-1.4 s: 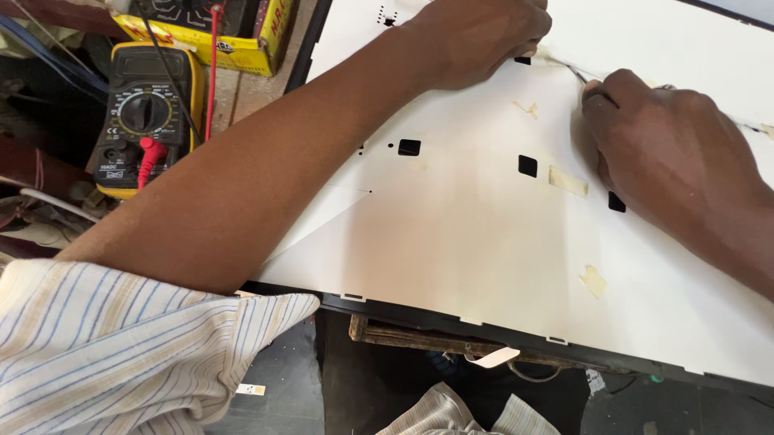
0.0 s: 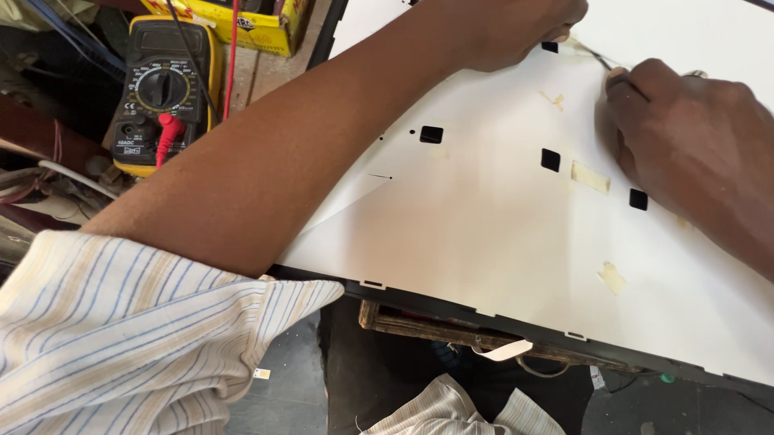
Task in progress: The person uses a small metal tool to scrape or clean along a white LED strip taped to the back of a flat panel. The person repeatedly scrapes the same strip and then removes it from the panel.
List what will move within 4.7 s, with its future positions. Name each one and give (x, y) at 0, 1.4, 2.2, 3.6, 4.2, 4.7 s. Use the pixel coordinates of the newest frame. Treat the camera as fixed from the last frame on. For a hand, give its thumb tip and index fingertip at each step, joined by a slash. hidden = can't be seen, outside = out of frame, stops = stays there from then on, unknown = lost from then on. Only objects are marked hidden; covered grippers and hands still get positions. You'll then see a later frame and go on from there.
small metal scraping tool: (607, 64) (592, 54) (600, 56) (613, 65) (602, 72) (646, 84)
white LED strip: hidden (754, 112) hidden (692, 69) (697, 87) (605, 60)
right hand: (617, 119)/(637, 104) (625, 112)/(633, 101) (628, 120)/(629, 101) (611, 116)/(613, 92) (620, 131)/(604, 99) (673, 99)/(655, 85)

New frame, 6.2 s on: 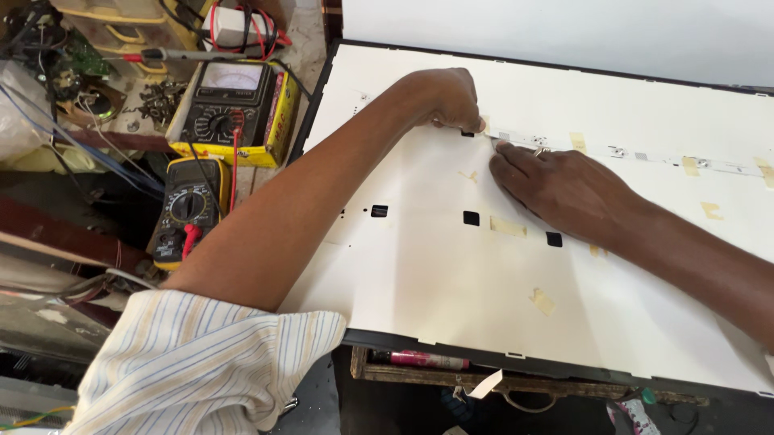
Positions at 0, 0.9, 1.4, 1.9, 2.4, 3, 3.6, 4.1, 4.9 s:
small metal scraping tool: (497, 141) (503, 142) (620, 95) (533, 101) (520, 112) (518, 119) (528, 88) (516, 88) (507, 82)
left hand: (474, 131)/(453, 128) (482, 130)/(458, 126) (474, 125)/(458, 118) (479, 128)/(461, 115) (476, 134)/(462, 121) (480, 132)/(465, 122) (481, 133)/(464, 120) (480, 131)/(473, 118) (481, 129)/(475, 114)
right hand: (533, 187)/(499, 158) (524, 192)/(506, 163) (603, 52)/(590, 65) (545, 115)/(533, 104) (529, 120)/(524, 112) (529, 123)/(526, 117) (516, 119)/(513, 108) (508, 121)/(513, 114) (498, 122)/(513, 110)

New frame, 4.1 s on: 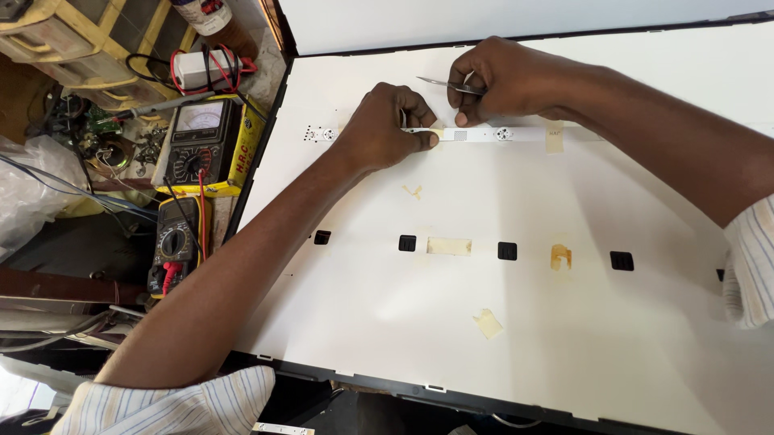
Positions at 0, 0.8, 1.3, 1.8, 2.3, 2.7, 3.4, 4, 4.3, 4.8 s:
small metal scraping tool: (462, 88) (457, 81) (458, 85) (456, 81) (455, 76) (447, 74) (440, 76) (472, 90) (466, 103) (463, 90)
right hand: (462, 127)/(467, 117) (458, 127)/(471, 109) (455, 133)/(463, 109) (456, 128)/(466, 107) (452, 127)/(469, 102) (452, 128)/(471, 101) (456, 128)/(463, 99) (464, 130)/(479, 116) (470, 127)/(475, 123) (468, 126)/(470, 112)

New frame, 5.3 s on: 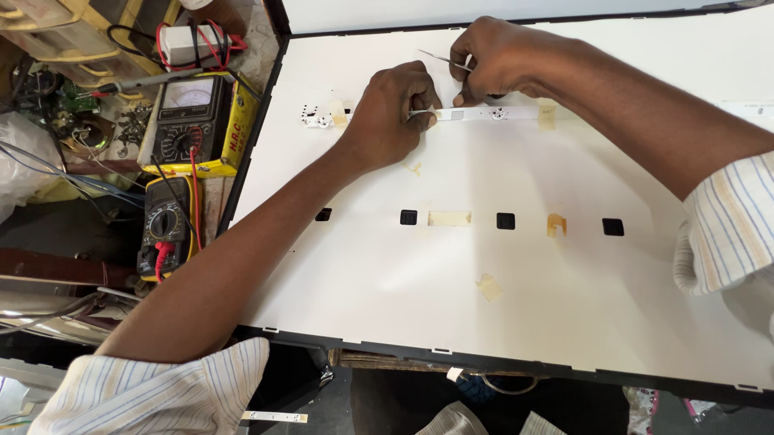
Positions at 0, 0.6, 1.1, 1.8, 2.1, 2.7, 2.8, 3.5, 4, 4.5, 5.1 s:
small metal scraping tool: (457, 65) (466, 64) (463, 68) (448, 56) (444, 56) (460, 71) (462, 74) (459, 83) (456, 83) (452, 83) (449, 83)
right hand: (464, 111)/(475, 89) (462, 109)/(473, 89) (453, 111)/(468, 93) (467, 104)/(476, 79) (472, 95)/(476, 81) (448, 101)/(470, 95) (448, 102)/(470, 99) (468, 105)/(481, 97) (475, 98)/(483, 89) (480, 97)/(493, 92) (473, 101)/(493, 94)

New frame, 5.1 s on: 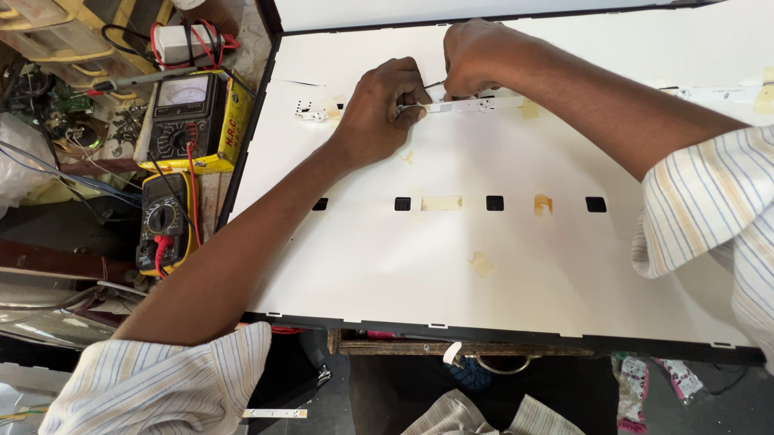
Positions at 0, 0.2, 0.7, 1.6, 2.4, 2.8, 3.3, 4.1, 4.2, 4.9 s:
white LED strip: (524, 104) (527, 102) (526, 107) (530, 111) (531, 114) (529, 112) (521, 112) (490, 110) (491, 111) (594, 102)
left hand: (419, 112)/(420, 109) (416, 113)/(416, 107) (415, 117)/(416, 108) (441, 124)/(434, 114) (441, 127)/(438, 115) (441, 126)/(435, 116) (439, 126)/(434, 115) stops
right hand: (460, 101)/(479, 93) (451, 102)/(466, 91) (446, 107)/(459, 96) (448, 116)/(455, 105) (456, 114)/(435, 84) (449, 112)/(434, 82) (445, 111)/(433, 85) (440, 107)/(438, 86) stops

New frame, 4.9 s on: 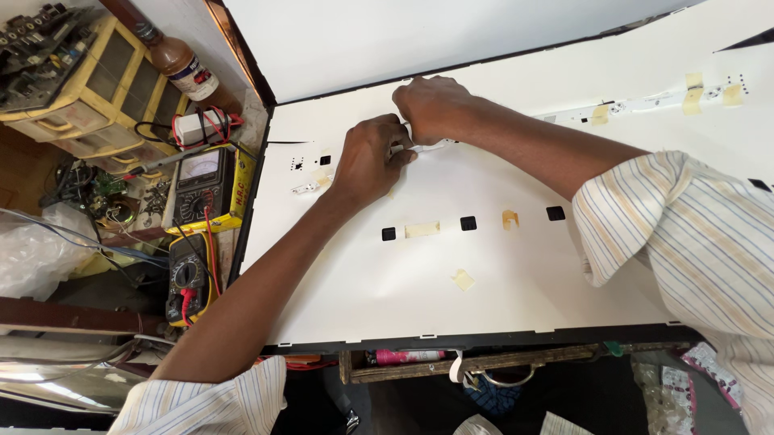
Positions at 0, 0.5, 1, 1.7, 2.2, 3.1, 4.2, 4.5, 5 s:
small metal scraping tool: (405, 123) (419, 123) (425, 116) (427, 115) (427, 121) (430, 121) (440, 117) stops
white LED strip: (550, 118) (485, 140) (492, 134) (491, 133) (490, 134) (492, 136) (496, 132) stops
left hand: (411, 156)/(407, 147) (413, 159)/(407, 146) (410, 158)/(408, 136) (394, 154)/(412, 130) (392, 154)/(413, 136) (394, 152)/(416, 127) stops
right hand: (420, 140)/(415, 118) (428, 142)/(430, 123) (428, 140)/(434, 131) (422, 137)/(440, 130) (420, 139)/(438, 131) (424, 140)/(442, 132) (437, 135)/(439, 130) (440, 136)/(436, 129) (451, 134)/(440, 131)

